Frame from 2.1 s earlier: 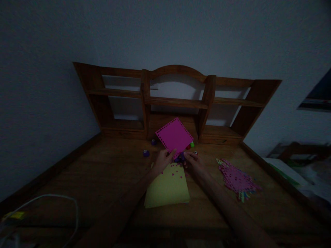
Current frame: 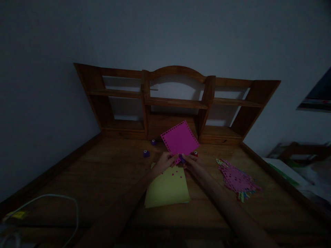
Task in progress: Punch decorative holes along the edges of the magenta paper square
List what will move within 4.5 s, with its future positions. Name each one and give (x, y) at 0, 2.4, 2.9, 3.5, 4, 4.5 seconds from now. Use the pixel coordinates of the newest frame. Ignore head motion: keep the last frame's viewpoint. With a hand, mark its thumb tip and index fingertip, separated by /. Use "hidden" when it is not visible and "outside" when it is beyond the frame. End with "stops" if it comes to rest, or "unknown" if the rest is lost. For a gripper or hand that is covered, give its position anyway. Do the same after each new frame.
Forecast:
magenta paper square: (180, 141) (173, 136) stops
purple craft punch: (182, 158) (186, 157) stops
right hand: (183, 156)/(181, 157) (189, 151)/(183, 158) (190, 153)/(183, 158) (189, 155)/(183, 158) (185, 155)/(185, 154) (184, 158)/(187, 154)

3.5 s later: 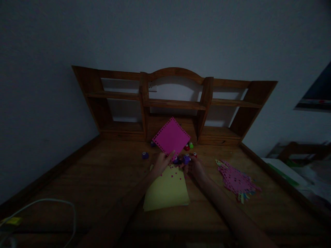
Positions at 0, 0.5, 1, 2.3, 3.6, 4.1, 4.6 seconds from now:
magenta paper square: (171, 138) (171, 138) (171, 138) (171, 136) (164, 133) (161, 133) (161, 134)
purple craft punch: (187, 159) (188, 157) (187, 158) (185, 158) hidden (180, 161) (179, 163)
left hand: (175, 152)/(172, 161) (175, 151)/(172, 160) (174, 151)/(172, 161) (174, 151)/(172, 161) (170, 148)/(170, 155) (170, 149)/(171, 153) (171, 150)/(172, 152)
right hand: (188, 156)/(182, 159) (184, 156)/(184, 155) (183, 159)/(186, 156) (182, 159)/(184, 155) unknown

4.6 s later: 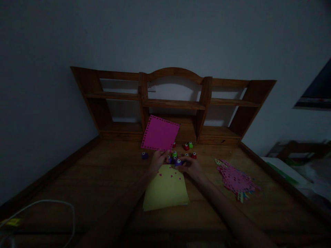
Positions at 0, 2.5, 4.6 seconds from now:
purple craft punch: (178, 163) (175, 162) (198, 145)
left hand: (171, 150)/(172, 152) (168, 146)/(171, 155) (166, 145)/(168, 152)
right hand: (176, 168)/(178, 161) (188, 167)/(184, 166) (199, 145)/(198, 144)

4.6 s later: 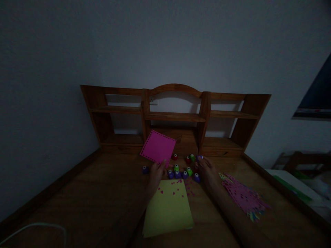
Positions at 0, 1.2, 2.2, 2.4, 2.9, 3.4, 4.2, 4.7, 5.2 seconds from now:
purple craft punch: (200, 158) (192, 167) stops
right hand: (201, 159)/(200, 157) (193, 167)/(192, 163) stops

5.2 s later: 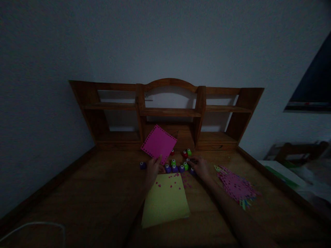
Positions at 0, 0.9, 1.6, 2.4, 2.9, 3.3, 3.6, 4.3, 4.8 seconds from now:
magenta paper square: (159, 144) (159, 144) (160, 144) (174, 149) (174, 149) (159, 142) (157, 143) (159, 142) (160, 142)
left hand: (163, 155)/(166, 161) (163, 155)/(165, 161) (164, 155)/(165, 161) (172, 161)/(171, 169) (172, 160)/(171, 169) (160, 152)/(164, 162) stops
right hand: (189, 161)/(188, 159) (189, 161)/(188, 159) (189, 160)/(188, 158) (185, 159)/(185, 165) (185, 159)/(184, 166) (190, 156)/(188, 158) (191, 156)/(190, 156) (183, 170)/(180, 165) (183, 171)/(179, 165)

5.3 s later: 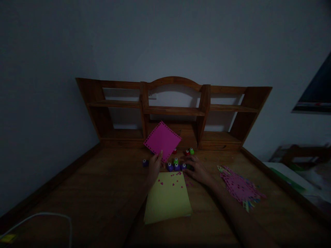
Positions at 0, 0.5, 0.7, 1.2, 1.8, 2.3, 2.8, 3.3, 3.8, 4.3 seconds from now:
magenta paper square: (162, 140) (159, 141) (159, 141) (158, 141) (160, 142) (162, 141) (166, 141) (171, 144) stops
green craft punch: (188, 166) (188, 166) (188, 166) (188, 166) (188, 165) (190, 153) (187, 159) (185, 160) stops
left hand: (163, 151)/(164, 160) (160, 150)/(161, 159) (160, 150)/(161, 159) (160, 150)/(162, 159) (165, 151)/(166, 160) (170, 155)/(169, 160) (173, 156)/(170, 164) (176, 159)/(171, 169) stops
right hand: (185, 169)/(181, 163) (193, 156)/(191, 152) (200, 154)/(196, 151) (202, 154)/(198, 151) (189, 167)/(188, 162) (192, 156)/(191, 153) (185, 162)/(185, 156) (183, 164)/(184, 158) stops

